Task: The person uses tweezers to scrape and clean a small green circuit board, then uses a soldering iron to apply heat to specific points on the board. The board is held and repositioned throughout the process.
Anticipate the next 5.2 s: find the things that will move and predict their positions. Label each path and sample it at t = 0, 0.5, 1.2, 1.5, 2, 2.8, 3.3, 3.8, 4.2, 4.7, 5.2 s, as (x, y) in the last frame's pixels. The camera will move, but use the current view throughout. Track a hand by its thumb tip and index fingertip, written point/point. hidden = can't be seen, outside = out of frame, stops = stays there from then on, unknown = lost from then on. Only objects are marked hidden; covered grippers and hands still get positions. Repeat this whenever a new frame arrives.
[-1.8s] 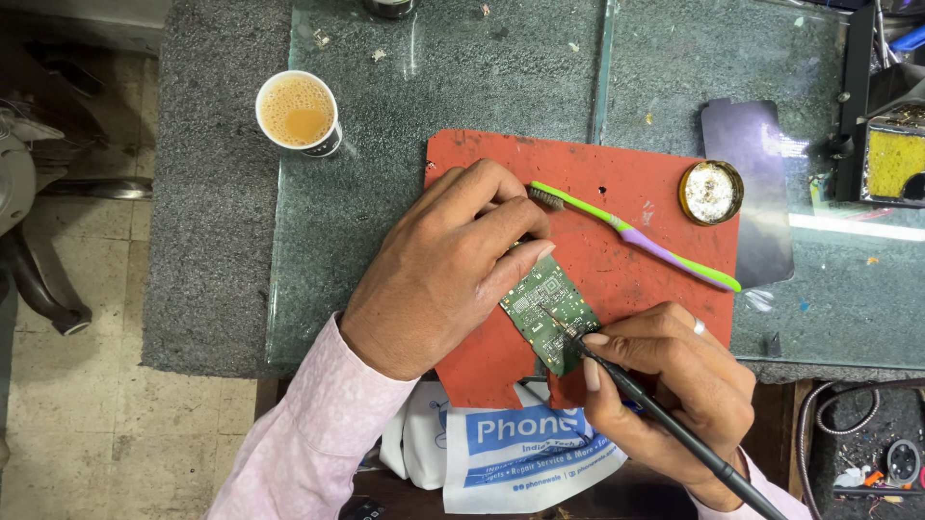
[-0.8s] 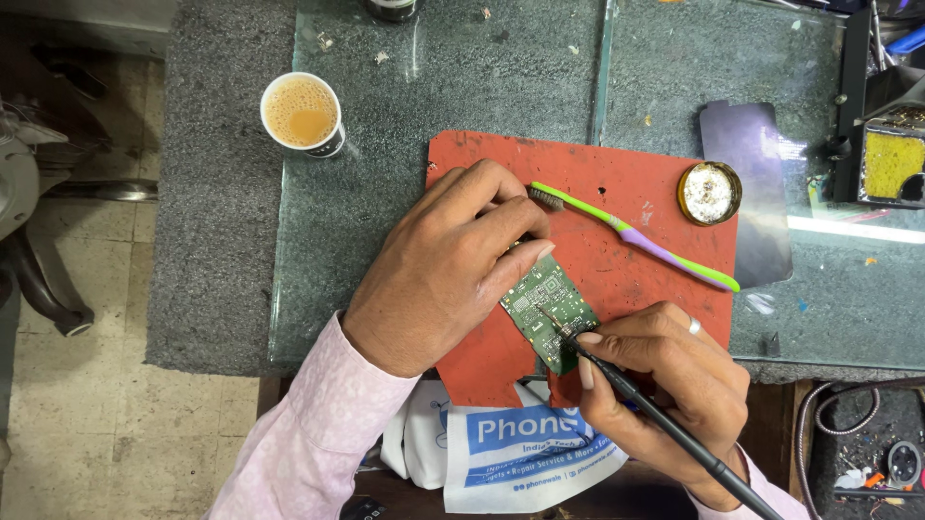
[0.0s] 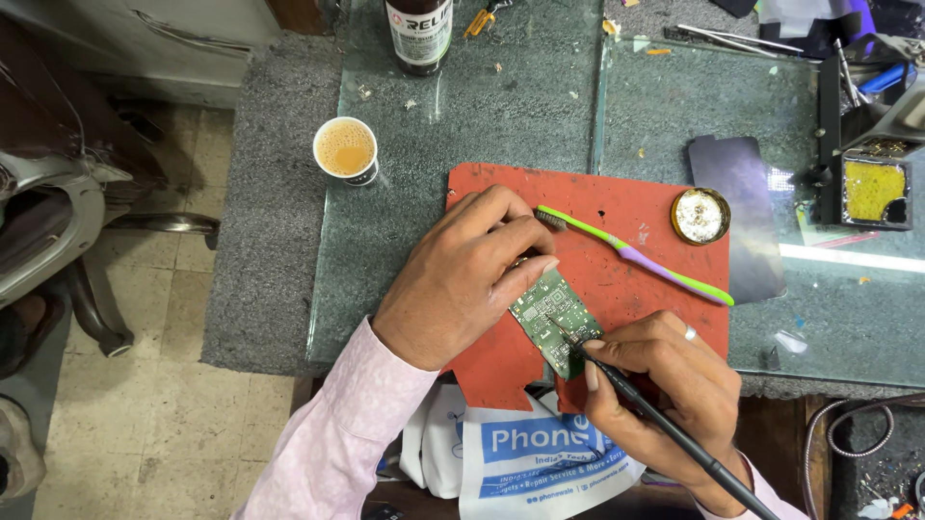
black soldering iron: (661, 419) (661, 418) (679, 418) (678, 417) (675, 416) (637, 341) (694, 325) (735, 439) (697, 439) (676, 435) (668, 428)
left hand: (548, 268)/(541, 250) (551, 269)/(540, 251) (549, 267)/(539, 249) (547, 266)/(538, 247) (544, 266)/(537, 250) (537, 253)/(526, 235) (519, 337)/(539, 253) (532, 345)/(517, 261) (543, 344)/(511, 260) (547, 350)/(505, 269) (548, 354)/(503, 273)
right hand: (589, 361)/(601, 350) (592, 360)/(604, 348) (607, 361)/(620, 355) (608, 359)/(619, 356) (605, 359)/(620, 356) (598, 323)/(607, 314) (633, 298)/(646, 284) (633, 347)/(657, 347) (606, 351)/(631, 349) (611, 356)/(624, 344) (605, 350)/(627, 341)

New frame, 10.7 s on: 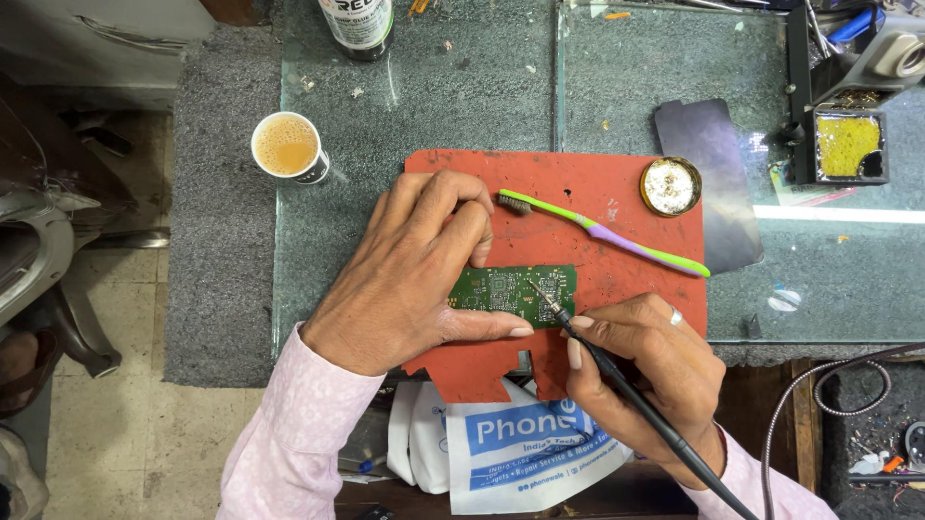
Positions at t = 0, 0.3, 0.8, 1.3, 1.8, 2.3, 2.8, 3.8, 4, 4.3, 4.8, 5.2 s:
black soldering iron: (642, 406) (642, 406) (641, 405) (650, 412) (642, 410) (640, 411) (642, 415) (645, 415) (644, 415) (643, 416) (666, 423) (655, 421)
right hand: (573, 337)/(586, 324) (573, 336)/(589, 323) (569, 337)/(584, 321) (579, 342)/(594, 335) (569, 339)/(587, 332) (568, 347)/(581, 338) (565, 345)/(577, 339) (564, 346)/(577, 337) (565, 345)/(578, 339) (566, 347)/(579, 341) (590, 352)/(600, 347) (582, 351)/(593, 351)

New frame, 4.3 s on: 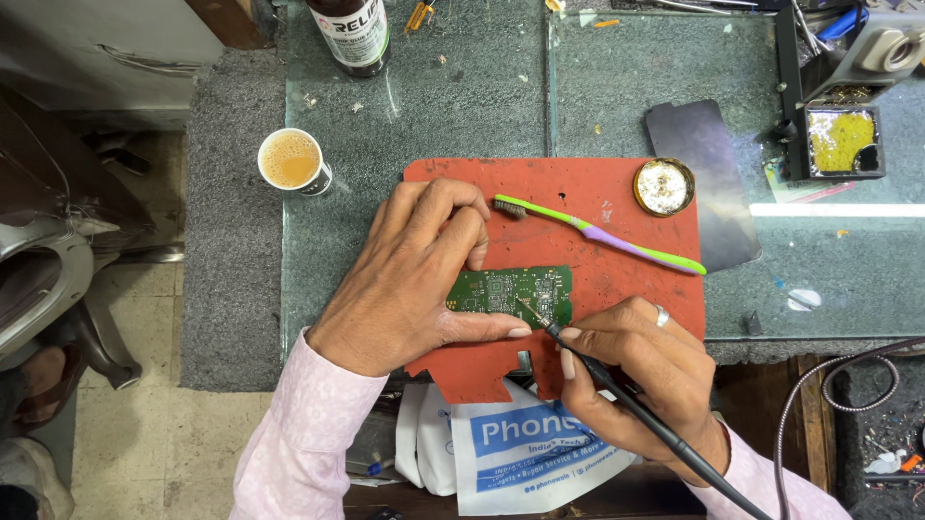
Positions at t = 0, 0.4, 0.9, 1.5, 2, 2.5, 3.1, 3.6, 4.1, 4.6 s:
black soldering iron: (643, 413) (666, 420) (655, 418) (657, 419) (659, 419) (670, 423) (677, 430) (667, 425) (671, 422) (719, 375)
left hand: (518, 339)/(470, 261) (519, 340)/(470, 263) (517, 341)/(469, 264) (518, 341)/(471, 261) (518, 342)/(470, 264) (518, 341)/(469, 263) (513, 294)/(474, 260) (513, 294)/(471, 268) (512, 293)/(470, 269) (492, 350)/(479, 277)
right hand: (566, 347)/(578, 340) (590, 351)/(599, 346) (583, 350)/(593, 350) (582, 352)/(594, 350) (584, 352)/(596, 352) (591, 353)/(600, 354) (595, 364)/(603, 361) (586, 361)/(594, 361) (597, 363)/(596, 350) (617, 319)/(634, 295)

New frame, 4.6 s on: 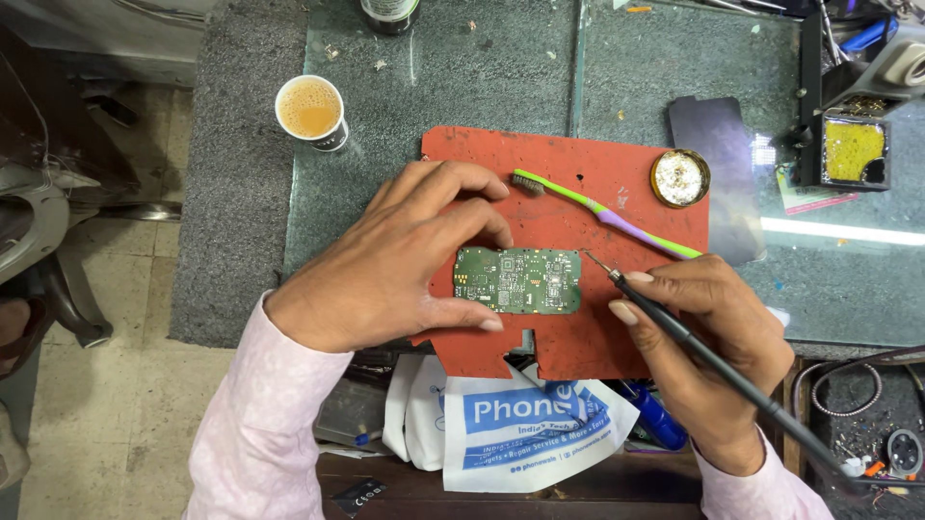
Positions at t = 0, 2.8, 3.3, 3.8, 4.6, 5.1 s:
small green circuit board: (517, 280) (500, 194) (499, 200) (512, 233) (502, 247) (506, 252)
black soldering iron: (717, 365) hidden hidden (677, 206) (706, 311) (686, 314)
left hand: (494, 325)/(489, 251) (505, 275)/(492, 218) (526, 266)/(474, 207) (556, 274)/(486, 186) (501, 191)/(508, 152) (497, 203)/(508, 141)

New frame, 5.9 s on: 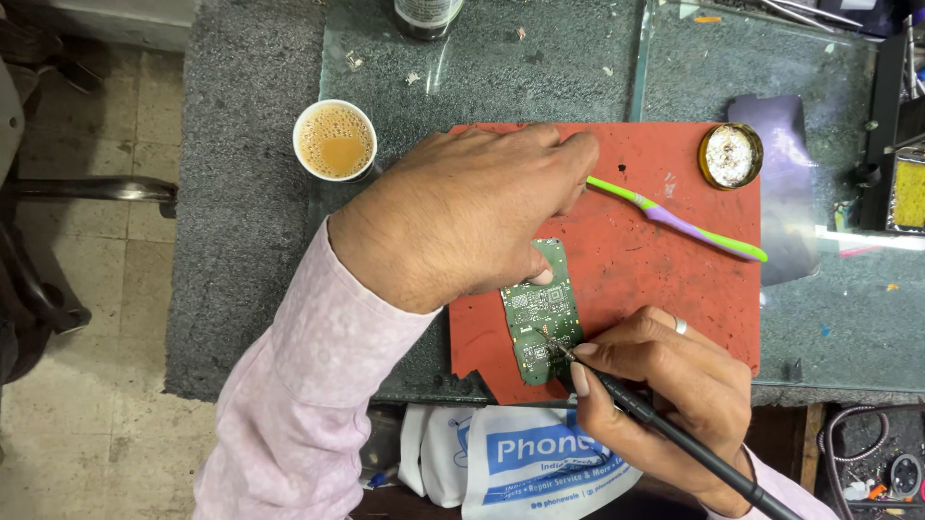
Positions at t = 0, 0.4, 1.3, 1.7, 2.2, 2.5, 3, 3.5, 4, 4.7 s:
right hand: (577, 365)/(598, 361) (569, 365)/(588, 361) (568, 366)/(587, 361) (566, 365)/(585, 361) (565, 366)/(582, 362) (565, 366)/(582, 360) (563, 367)/(579, 360) stops

